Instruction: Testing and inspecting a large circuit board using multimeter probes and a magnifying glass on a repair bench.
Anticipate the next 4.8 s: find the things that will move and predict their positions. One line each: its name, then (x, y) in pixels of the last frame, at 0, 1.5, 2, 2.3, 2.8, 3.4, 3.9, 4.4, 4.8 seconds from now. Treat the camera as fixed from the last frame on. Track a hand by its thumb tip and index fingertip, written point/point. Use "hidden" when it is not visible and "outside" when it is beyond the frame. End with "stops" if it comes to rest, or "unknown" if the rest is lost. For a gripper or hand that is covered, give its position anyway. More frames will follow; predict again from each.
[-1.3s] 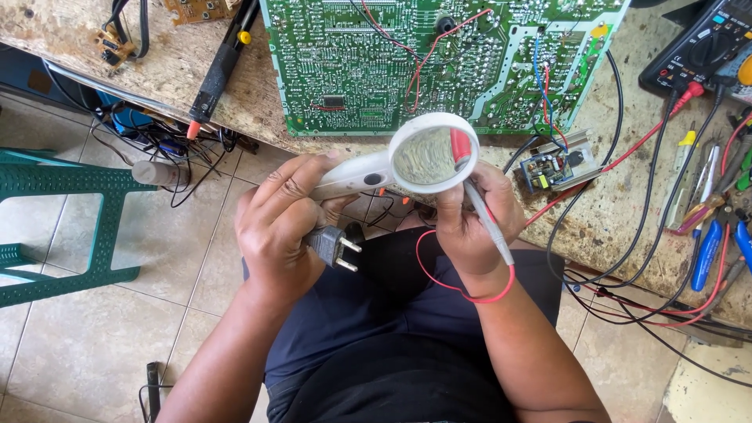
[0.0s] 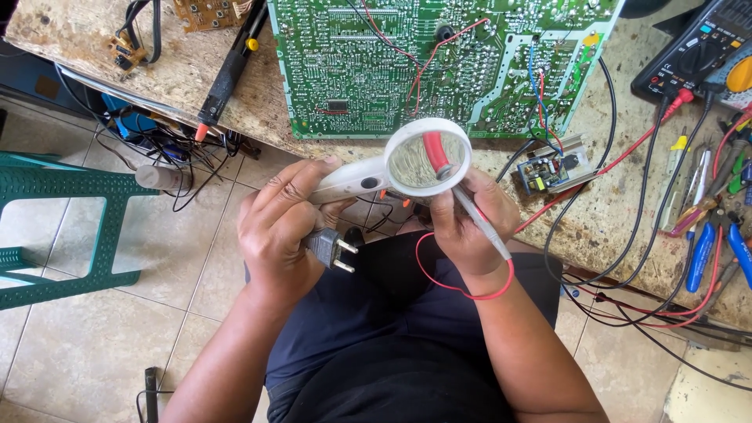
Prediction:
white magnifying glass: (397, 167) (412, 172) (420, 172) (423, 171) (423, 170) (422, 170) (177, 91) outside outside
black two-pin power plug: (329, 247) (341, 249) (349, 246) (350, 246) (349, 245) (349, 245) (172, 230) (35, 29) (27, 142)
red and grey multimeter probe: (477, 215) (483, 217) (491, 214) (491, 212) (490, 210) (488, 210) (481, 195) stops
left hand: (339, 195)/(310, 232) (352, 197)/(325, 230) (362, 200)/(342, 216) (367, 197)/(341, 219) (367, 199)/(348, 211) (367, 197)/(350, 211) (172, 159)/(116, 145) (66, 35)/(30, 16) outside/(55, 142)
right hand: (443, 190)/(457, 167) (443, 189)/(463, 171) (450, 187)/(475, 169) (452, 186)/(475, 167) (456, 174)/(473, 155) (454, 176)/(474, 156) (464, 173)/(468, 165) stops

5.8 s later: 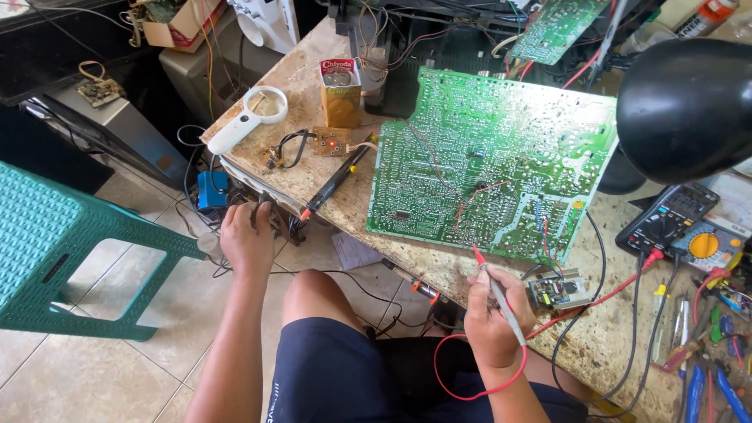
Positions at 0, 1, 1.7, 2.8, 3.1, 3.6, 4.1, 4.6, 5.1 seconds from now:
white magnifying glass: (249, 119) (249, 119) (249, 119) (249, 119) (249, 119) (232, 113) (464, 262) stops
black two-pin power plug: (262, 203) (258, 202) (255, 204) (236, 211) (191, 155) (202, 132) (415, 298) (412, 293) (409, 295)
red and grey multimeter probe: (498, 294) (494, 294) (493, 295) (497, 299) (499, 299) (499, 298) (504, 310) stops
left hand: (263, 203)/(257, 208) (259, 206)/(254, 205) (259, 205)/(253, 205) (232, 219)/(233, 222) (227, 159)/(201, 171) (232, 138)/(211, 142) (430, 268)/(406, 284) stops

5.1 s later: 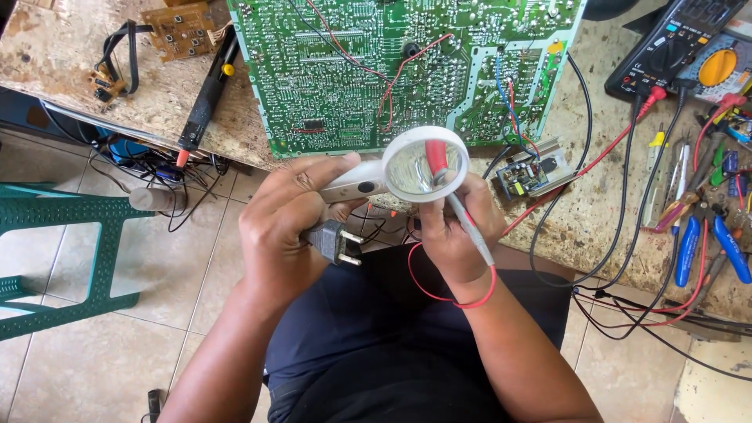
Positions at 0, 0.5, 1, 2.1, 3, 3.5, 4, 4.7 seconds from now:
white magnifying glass: (394, 173) (392, 172) (394, 172) (389, 174) (388, 172) (387, 169) outside (56, 58)
black two-pin power plug: (333, 242) (331, 241) (333, 241) (328, 241) (328, 239) (325, 238) outside (30, 181)
red and grey multimeter probe: (466, 221) (467, 220) (466, 225) (469, 216) (465, 212) (462, 214) (455, 196) (455, 196)
left hand: (357, 198)/(322, 225) (351, 198)/(322, 222) (354, 195)/(327, 218) (346, 199)/(319, 222) (349, 198)/(320, 220) (346, 193)/(312, 222) (9, 123)/outside (34, 186)/(68, 190)
right hand: (431, 189)/(449, 177) (430, 190)/(449, 179) (440, 197)/(450, 173) (441, 192)/(460, 164) (437, 186)/(458, 158) (436, 189)/(452, 169) (441, 183)/(446, 170) (442, 186)/(445, 172)

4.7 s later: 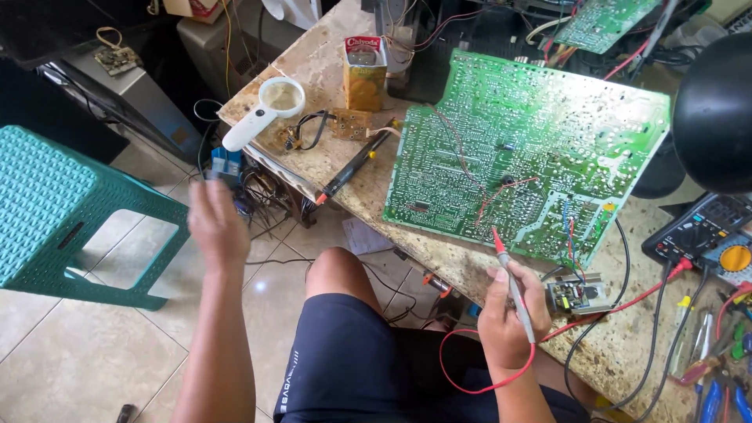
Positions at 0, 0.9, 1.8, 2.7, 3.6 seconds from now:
black two-pin power plug: (211, 180) (270, 189) (271, 183) (262, 188) (272, 190)
left hand: (215, 184)/(226, 193) (279, 184)/(271, 189) (278, 187)/(268, 181) (275, 186)/(268, 186) (268, 196)/(265, 200)

